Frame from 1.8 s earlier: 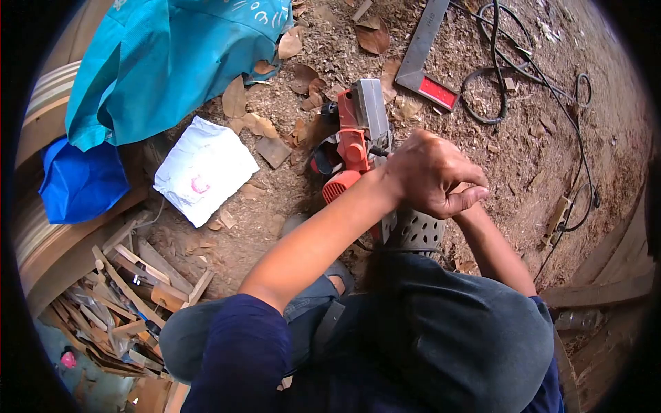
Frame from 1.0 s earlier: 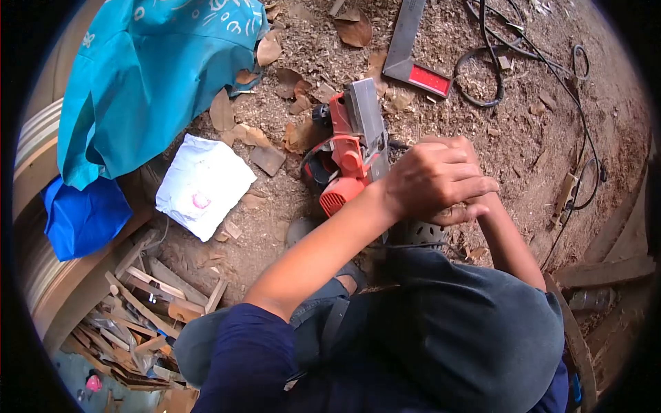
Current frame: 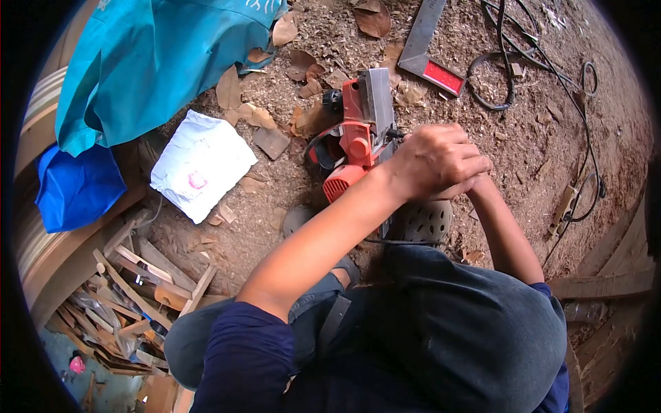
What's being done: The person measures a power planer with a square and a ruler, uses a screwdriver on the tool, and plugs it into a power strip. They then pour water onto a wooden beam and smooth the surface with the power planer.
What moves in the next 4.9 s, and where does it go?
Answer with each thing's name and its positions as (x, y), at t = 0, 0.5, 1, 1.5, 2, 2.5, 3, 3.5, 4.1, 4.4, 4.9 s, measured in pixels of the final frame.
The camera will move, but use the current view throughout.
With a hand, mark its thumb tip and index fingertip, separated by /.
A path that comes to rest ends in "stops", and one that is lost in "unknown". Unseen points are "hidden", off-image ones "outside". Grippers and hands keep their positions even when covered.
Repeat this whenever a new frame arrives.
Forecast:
black Y-shaped socket wrench: (399, 134) (397, 132) (399, 127) (453, 163) (513, 214) stops
left hand: (477, 180)/(483, 167) (488, 190)/(481, 167) (511, 156)/(499, 147) (516, 196)/(525, 160) (352, 171)/(369, 147) (357, 193)/(307, 115) (357, 194)/(315, 119) (352, 191)/(319, 116) (355, 192)/(317, 115) stops
right hand: (427, 145)/(429, 127) (426, 148)/(428, 131) (417, 145)/(419, 129) (452, 168)/(456, 153) (505, 124)/(508, 117) (435, 144)/(435, 136) (393, 141)/(394, 131) (393, 146)/(390, 135) (398, 144)/(393, 133) stops

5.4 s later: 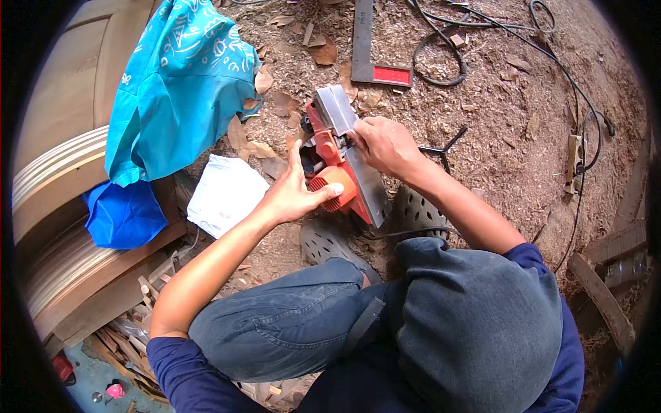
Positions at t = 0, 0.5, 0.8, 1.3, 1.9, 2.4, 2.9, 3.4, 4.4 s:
black Y-shaped socket wrench: (443, 152) (443, 152) (443, 152) (443, 152) (434, 149) (436, 145) (398, 146) (381, 146) (377, 132)
left hand: (336, 189)/(298, 137) (338, 190)/(296, 142) (340, 190)/(297, 141) (340, 190)/(298, 141) (335, 189)/(298, 139) (337, 190)/(299, 141) (338, 190)/(298, 140) (338, 190)/(299, 140) (362, 140)/(361, 130)
right hand: (351, 137)/(363, 135) (354, 136)/(361, 131) (354, 136)/(362, 131) (353, 135)/(361, 130) (430, 151)/(430, 144) (447, 148)/(441, 141) (401, 150)/(394, 137) (385, 147)/(379, 142) (404, 123)/(402, 134)

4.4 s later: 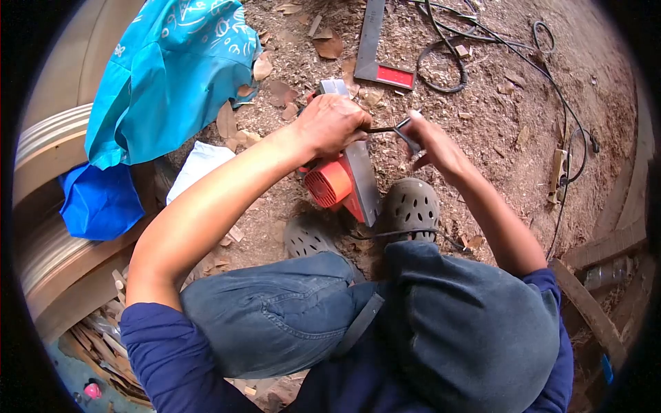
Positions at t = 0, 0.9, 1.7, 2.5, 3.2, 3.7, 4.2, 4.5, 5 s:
left hand: (363, 137)/(363, 127) (367, 134)/(374, 127) (364, 134)/(370, 129) (369, 136)/(373, 134) (365, 137)/(367, 133) (376, 138)/(377, 131) (373, 138)/(376, 130) (378, 140)/(373, 127) (376, 135)/(372, 126)
right hand: (407, 124)/(403, 134) (424, 132)/(409, 105) (415, 130)/(392, 113) (412, 133)/(400, 120) (412, 129)/(400, 113) (398, 128)/(411, 131) (403, 137)/(387, 122) (397, 120)/(411, 125) (401, 131)/(388, 116)

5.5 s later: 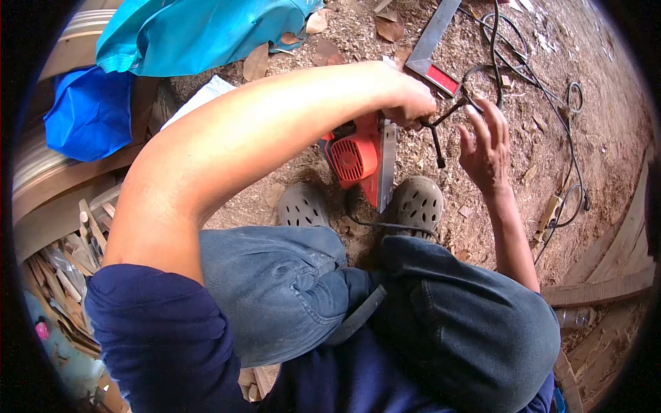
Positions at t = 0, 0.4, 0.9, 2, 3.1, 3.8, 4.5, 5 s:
red electric power planer: (357, 138) (358, 139) (358, 138) (361, 138) (358, 136) (367, 127) stops
black Y-shaped socket wrench: (433, 126) (433, 118) (435, 128) (432, 124) (426, 124) (422, 122) (426, 135) (422, 136)
left hand: (409, 127)/(406, 120) (415, 129)/(410, 116) (410, 128)/(410, 120) (403, 122)/(405, 118) (415, 113)/(421, 102) (387, 137)/(354, 75) stops
right hand: (460, 125)/(465, 101) (433, 121)/(438, 126) (434, 132)/(438, 127) (459, 127)/(455, 109) (427, 128)/(430, 127) (407, 117)/(411, 130) (418, 130)/(419, 130) (413, 131)/(415, 127)

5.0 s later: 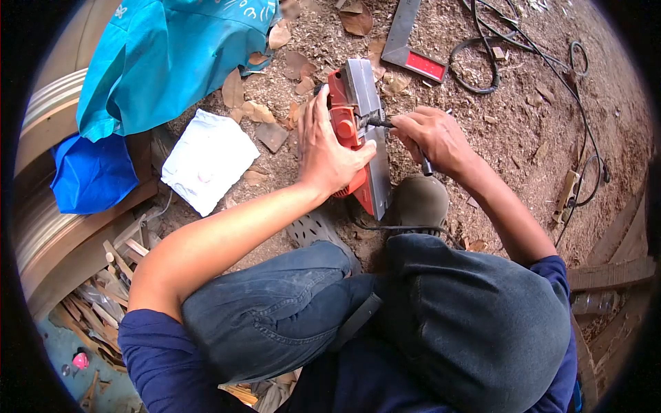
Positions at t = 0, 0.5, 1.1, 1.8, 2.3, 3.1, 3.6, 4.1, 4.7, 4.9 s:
red electric power planer: (356, 132) (353, 132) (347, 132) (347, 132) (347, 132) (347, 132) (346, 131) (354, 131) (269, 100) (196, 76)
black Y-shaped socket wrench: (411, 134) (405, 134) (392, 131) (389, 137) (404, 135) (485, 150) stops
left hand: (370, 144)/(324, 87) (375, 147)/(333, 80) (440, 199)/(445, 194) (466, 177)/(480, 177) (457, 210)/(481, 214) (266, 168)/(266, 151) (314, 171)/(302, 147) (316, 165)/(303, 149) (214, 113)/(234, 88) (115, 112)/(134, 74)
right hand: (397, 132)/(400, 126) (394, 132)/(404, 127) (396, 133)/(402, 123) (392, 130)/(409, 130) (413, 137)/(424, 134) (464, 172)/(467, 145) (337, 206)/(390, 125) (359, 191)/(403, 119) (535, 211)/(550, 180) (589, 223)/(590, 217)

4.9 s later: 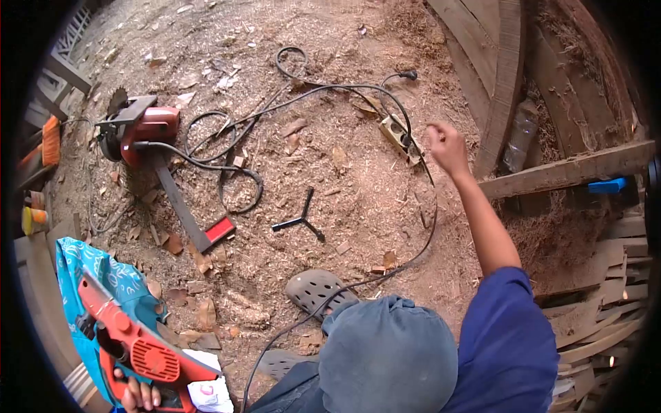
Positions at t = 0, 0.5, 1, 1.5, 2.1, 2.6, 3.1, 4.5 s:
red electric power planer: (139, 349) (160, 378) (170, 379) (177, 396) (183, 393) (187, 396) (190, 395) (199, 384)
black power cord with plug: (409, 75) (413, 75) (435, 195) (420, 161) (432, 149) (420, 135) (426, 133) (410, 153)
left hand: (124, 385)/(117, 366) (145, 405)/(136, 388) (153, 411)/(144, 394) outside/(158, 401) outside/(170, 412) outside outside outside/(172, 404)
right hand: (424, 133)/(421, 126) (398, 91)/(399, 91) (459, 143)/(461, 136) (480, 127)/(479, 123) (477, 150)/(482, 137) (430, 147)/(424, 130) (434, 141)/(426, 132) (299, 217)/(297, 213)

